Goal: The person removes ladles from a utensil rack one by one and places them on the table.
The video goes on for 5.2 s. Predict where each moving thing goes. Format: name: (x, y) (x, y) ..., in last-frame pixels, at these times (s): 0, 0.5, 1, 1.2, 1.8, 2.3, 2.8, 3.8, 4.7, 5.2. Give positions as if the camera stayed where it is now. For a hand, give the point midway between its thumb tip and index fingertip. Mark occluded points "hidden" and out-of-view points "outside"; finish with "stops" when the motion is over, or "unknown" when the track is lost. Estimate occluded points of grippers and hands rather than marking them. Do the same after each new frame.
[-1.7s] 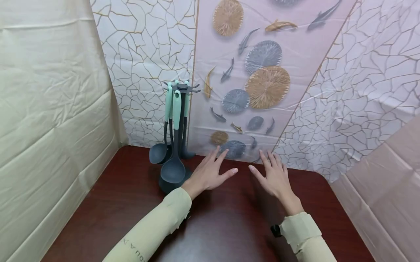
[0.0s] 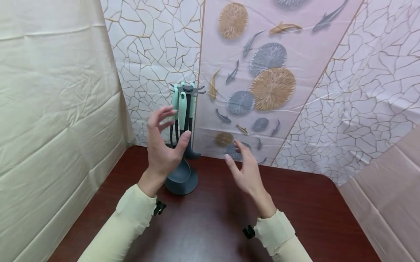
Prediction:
dark utensil rack with hanging utensils: (186, 128) (186, 128) (186, 128) (186, 128) (190, 142) (186, 141) (186, 141) (195, 142) (227, 150) (236, 153)
dark ladle with mint handle: (181, 132) (181, 132) (181, 132) (181, 132) (184, 130) (182, 131) (183, 130) (194, 129) (229, 137) (242, 142)
left hand: (184, 119) (180, 109) (186, 110) (186, 114) (185, 116) (190, 122) (190, 123) (199, 122) (233, 133) (244, 137)
right hand: (233, 147) (210, 152) (199, 157) (194, 158) (192, 156) (186, 156) (185, 151) (196, 146) (227, 155) (234, 159)

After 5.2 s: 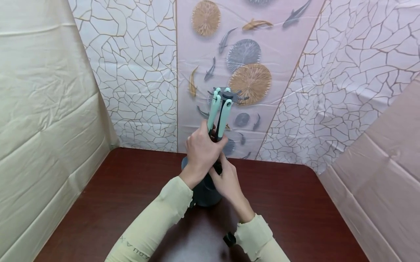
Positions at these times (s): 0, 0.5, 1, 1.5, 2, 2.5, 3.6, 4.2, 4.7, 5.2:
dark ladle with mint handle: (220, 137) (224, 141) (229, 142) (227, 144) (228, 145) (226, 151) stops
left hand: (222, 133) (227, 134) (231, 132) (231, 136) (229, 137) (216, 137) (208, 138) (213, 142) (216, 148) (218, 150)
right hand: (215, 155) (219, 159) (221, 161) (220, 163) (221, 162) (228, 155) (232, 147) (230, 148) stops

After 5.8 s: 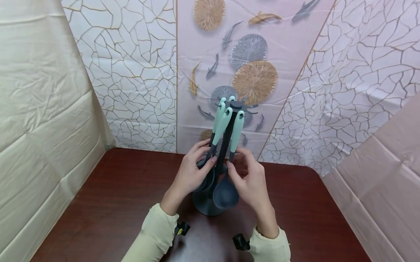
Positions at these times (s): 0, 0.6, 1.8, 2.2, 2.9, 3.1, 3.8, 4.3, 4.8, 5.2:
dark ladle with mint handle: (232, 156) (229, 162) (233, 164) (236, 167) (240, 172) (242, 173) (271, 156) (279, 149) (287, 145) (295, 143)
right hand: (233, 156) (231, 158) (236, 159) (239, 163) (245, 164) (248, 164) (277, 144) (288, 139) (295, 133) (302, 130)

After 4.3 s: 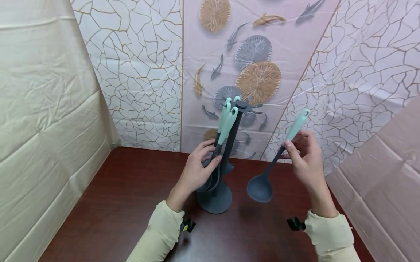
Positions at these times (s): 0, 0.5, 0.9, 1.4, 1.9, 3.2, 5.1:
dark ladle with mint handle: (283, 148) (290, 144) (298, 143) (304, 148) (312, 156) (324, 180) hidden
right hand: (292, 138) (298, 132) (305, 130) (307, 133) (315, 140) (325, 164) unknown

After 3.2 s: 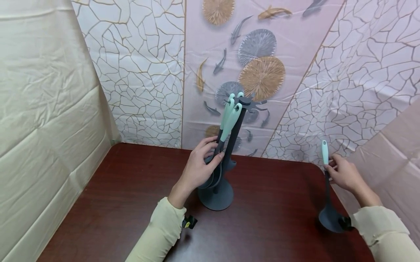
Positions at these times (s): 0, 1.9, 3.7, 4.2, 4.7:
dark ladle with mint handle: (327, 178) hidden (319, 210) (320, 209) (325, 214)

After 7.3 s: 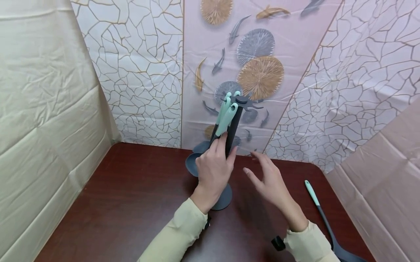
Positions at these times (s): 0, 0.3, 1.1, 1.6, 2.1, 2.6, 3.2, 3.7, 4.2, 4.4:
dark utensil rack with hanging utensils: (227, 150) (228, 150) (218, 151) (207, 150) (203, 150) stops
left hand: (236, 140) (237, 140) (227, 137) (217, 138) (213, 138) stops
right hand: (251, 160) (253, 161) (256, 156) (253, 153) (247, 153) (239, 147) (223, 141) (218, 136) stops

